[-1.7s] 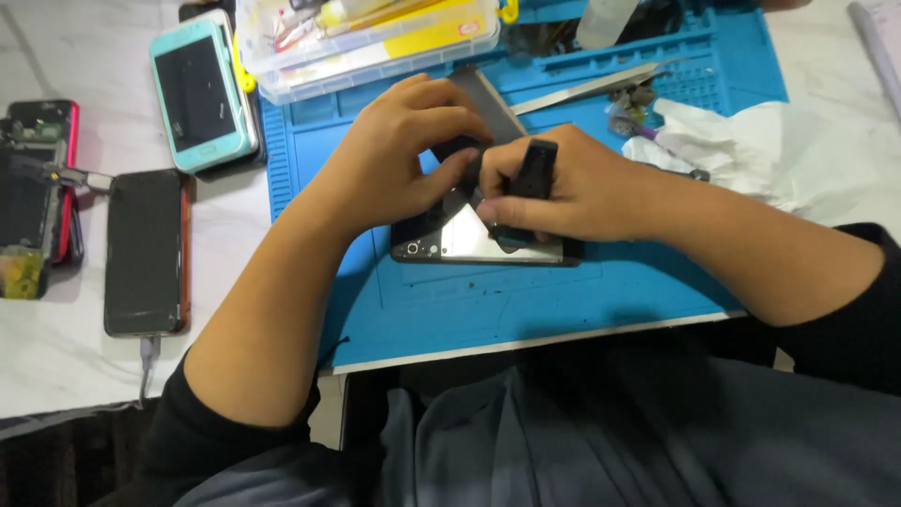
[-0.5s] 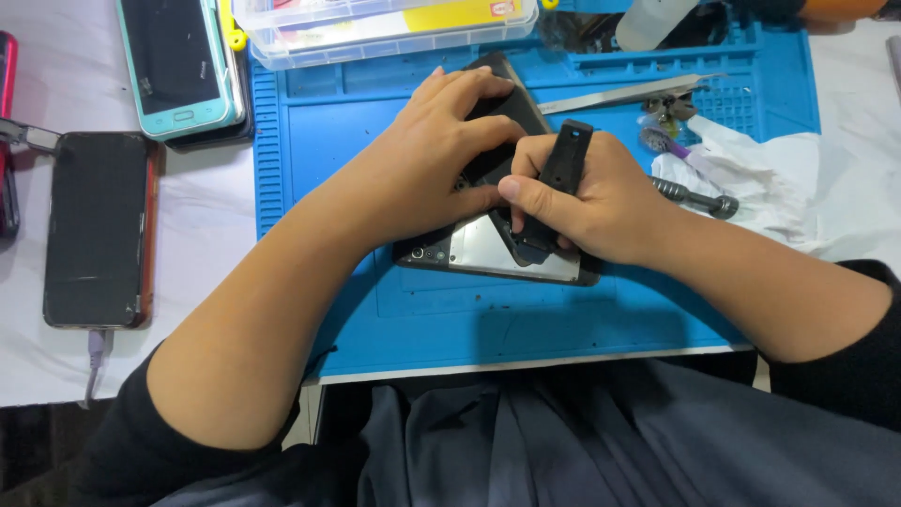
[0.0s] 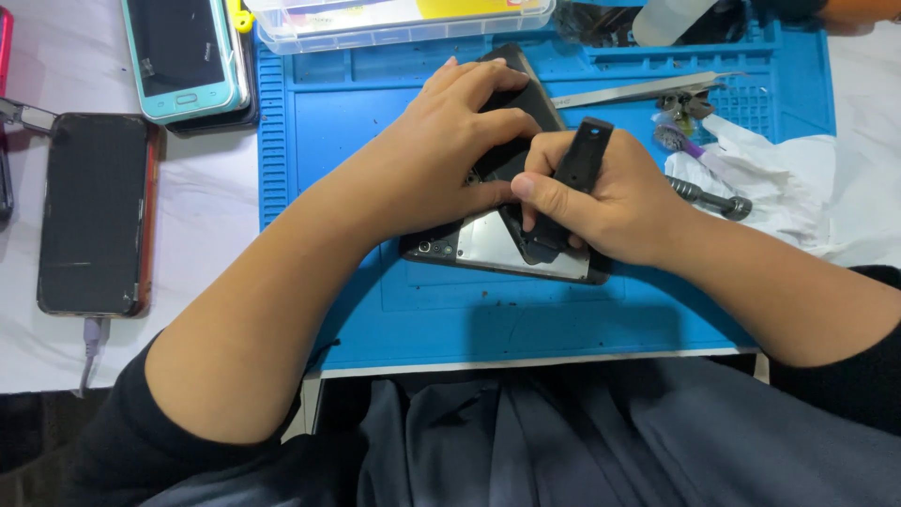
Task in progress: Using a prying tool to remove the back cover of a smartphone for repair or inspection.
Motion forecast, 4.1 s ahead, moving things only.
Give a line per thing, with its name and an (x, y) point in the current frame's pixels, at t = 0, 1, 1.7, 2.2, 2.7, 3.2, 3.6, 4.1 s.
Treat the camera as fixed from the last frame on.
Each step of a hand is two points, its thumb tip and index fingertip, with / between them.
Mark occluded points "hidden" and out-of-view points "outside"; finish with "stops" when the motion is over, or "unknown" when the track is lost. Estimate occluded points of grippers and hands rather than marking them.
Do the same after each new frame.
black prying tool: (570, 183) (573, 183) (579, 177) (580, 173) (568, 187) (584, 168) (577, 180) (568, 186)
right hand: (515, 178)/(532, 218) (512, 181)/(534, 219) (523, 162)/(532, 205) (525, 154)/(533, 195) (508, 193)/(529, 232) (526, 155)/(535, 198) (517, 168)/(530, 202) (510, 185)/(535, 228)

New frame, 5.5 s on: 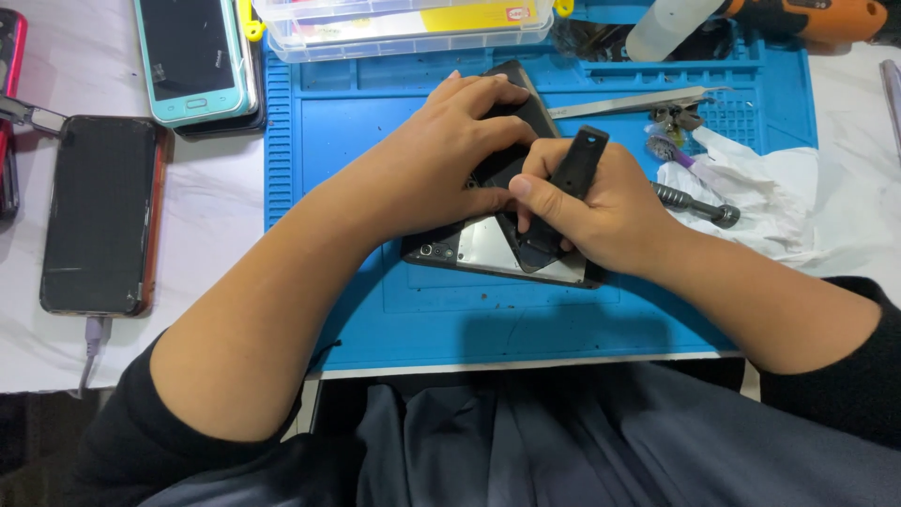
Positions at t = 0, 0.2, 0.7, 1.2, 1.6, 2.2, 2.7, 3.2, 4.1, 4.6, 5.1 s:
black prying tool: (567, 186) (568, 185) (571, 183) (572, 181) (560, 192) (562, 195) (561, 191) (563, 193) (561, 201) (590, 178) (703, 88)
black phone back cover: (510, 161) (507, 162) (509, 161) (508, 159) (506, 161) (510, 160) (508, 157) (508, 160) (509, 162) (507, 146) (526, 178)
left hand: (518, 202)/(527, 151) (519, 206)/(525, 152) (519, 208)/(525, 153) (517, 209)/(527, 151) (518, 195)/(529, 153) (521, 193)/(534, 150) (522, 194)/(536, 147) (516, 193)/(534, 149) (524, 198)/(542, 154) (504, 162)/(472, 133) (527, 211)/(551, 133)
right hand: (511, 178)/(527, 218) (514, 175)/(526, 211) (517, 169)/(528, 206) (517, 166)/(527, 202) (505, 195)/(525, 232) (509, 193)/(528, 229) (507, 194)/(527, 229) (507, 197)/(527, 232) (508, 208)/(529, 235) (534, 172)/(550, 204) (672, 87)/(656, 46)

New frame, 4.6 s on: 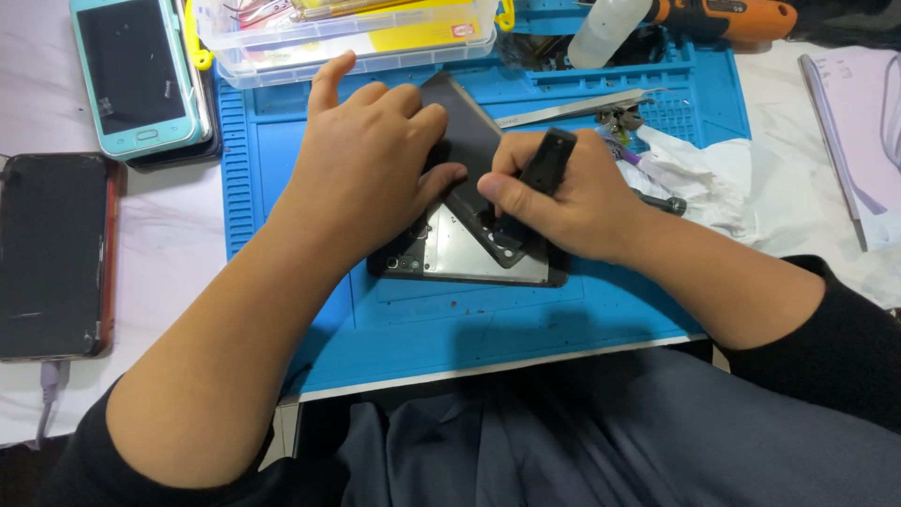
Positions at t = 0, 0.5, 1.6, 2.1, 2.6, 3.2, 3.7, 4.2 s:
black prying tool: (535, 180) (622, 91) (641, 120) (580, 160) (577, 175) (587, 169) (622, 147) (611, 130)
black phone back cover: (459, 155) (479, 185) (489, 125) (484, 157) (499, 167) (480, 199) (473, 169) (465, 182)
left hand: (458, 171)/(424, 145) (484, 216)/(499, 140) (472, 104)/(445, 119) (470, 145)/(474, 127) (508, 183)/(523, 132) (484, 156)/(497, 102) (480, 124)/(479, 34) (407, 74)/(443, 28)
right hand: (481, 178)/(502, 207) (591, 91)/(578, 54) (583, 95)/(631, 21) (541, 102)/(549, 93) (544, 124)/(566, 118) (521, 142)/(555, 110) (557, 110)/(598, 52) (547, 86)/(572, 49)

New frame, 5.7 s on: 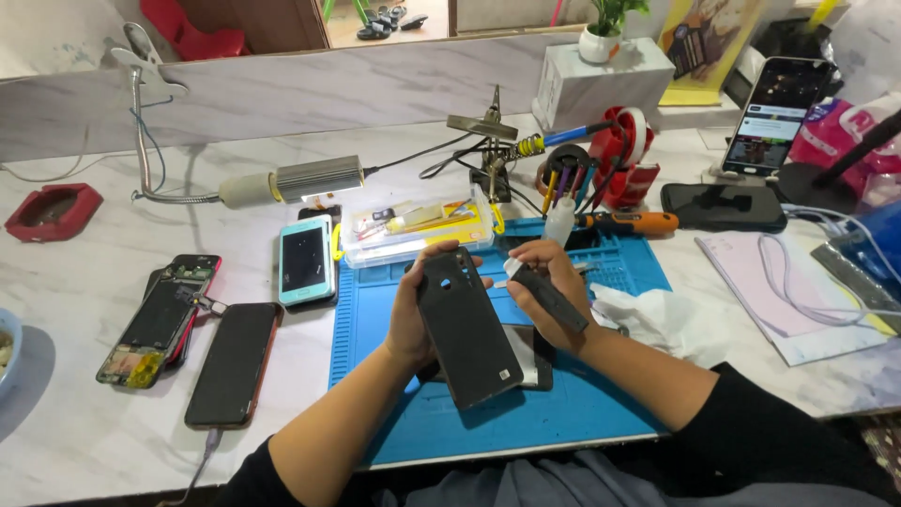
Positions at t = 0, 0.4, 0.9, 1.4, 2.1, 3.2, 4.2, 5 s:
black prying tool: (546, 294) (542, 294) (539, 298) (551, 287) (543, 280) stops
black phone back cover: (467, 327) (464, 323) (472, 342) (469, 325) (475, 310) (487, 311) (488, 306) (479, 302)
left hand: (419, 264)/(451, 245) (414, 261)/(446, 239) (441, 277)/(468, 259) (443, 281)/(476, 277) (456, 284)/(476, 271) (478, 314)/(478, 272) (479, 316)/(480, 275) (472, 306)/(471, 267)

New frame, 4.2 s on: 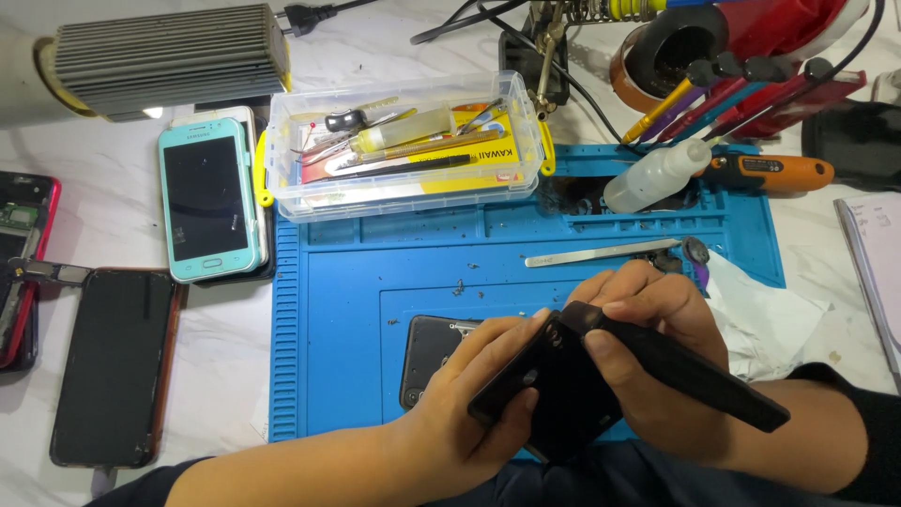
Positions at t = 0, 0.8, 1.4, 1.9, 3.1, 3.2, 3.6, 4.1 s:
black prying tool: (676, 365) (676, 370) (670, 384) (669, 364) (627, 381) (623, 381) (632, 367) (644, 367)
black phone back cover: (549, 386) (533, 381) (543, 393) (541, 387) (515, 385) (514, 383) (510, 374) (507, 376)
left hand: (528, 394)/(536, 315) (518, 381)/(521, 300) (531, 405)/(534, 323) (523, 385)/(529, 303) (519, 362)/(516, 337) (517, 348)/(510, 345) (497, 338)/(497, 314) (468, 317)/(477, 333)
right hand: (594, 335)/(613, 318) (603, 340)/(623, 322) (596, 349)/(619, 332) (593, 341)/(615, 318) (553, 381)/(564, 356) (547, 379)/(556, 357) (562, 361)/(574, 338) (572, 353)/(586, 333)

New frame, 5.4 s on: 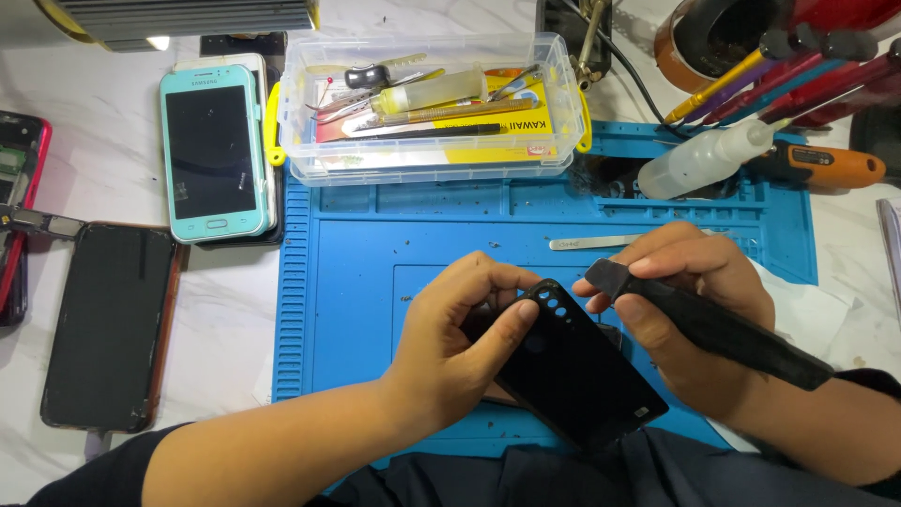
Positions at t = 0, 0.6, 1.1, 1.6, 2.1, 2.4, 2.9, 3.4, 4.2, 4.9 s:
black prying tool: (708, 323) (716, 365) (681, 350) (683, 353) (696, 347) (684, 352) (681, 350) (677, 345) (671, 336) (677, 334)
black phone back cover: (570, 366) (580, 349) (589, 366) (587, 369) (593, 368) (588, 369) stops
left hand: (532, 306)/(544, 291) (535, 325)/(518, 309) (551, 335)/(530, 355) (547, 345)/(525, 361) (546, 340)/(525, 360) (547, 340)/(529, 360) (543, 343)/(523, 359) (542, 345)/(529, 358) (548, 351)/(544, 361) (544, 341)/(530, 357)
right hand: (625, 297)/(639, 275) (623, 327)/(649, 307) (591, 329)/(600, 309) (588, 332)/(601, 317) (602, 321)/(614, 310) (588, 326)/(607, 316) (590, 324)/(603, 313) (587, 330)/(592, 319) (581, 346)/(582, 325) (582, 324)/(591, 317)

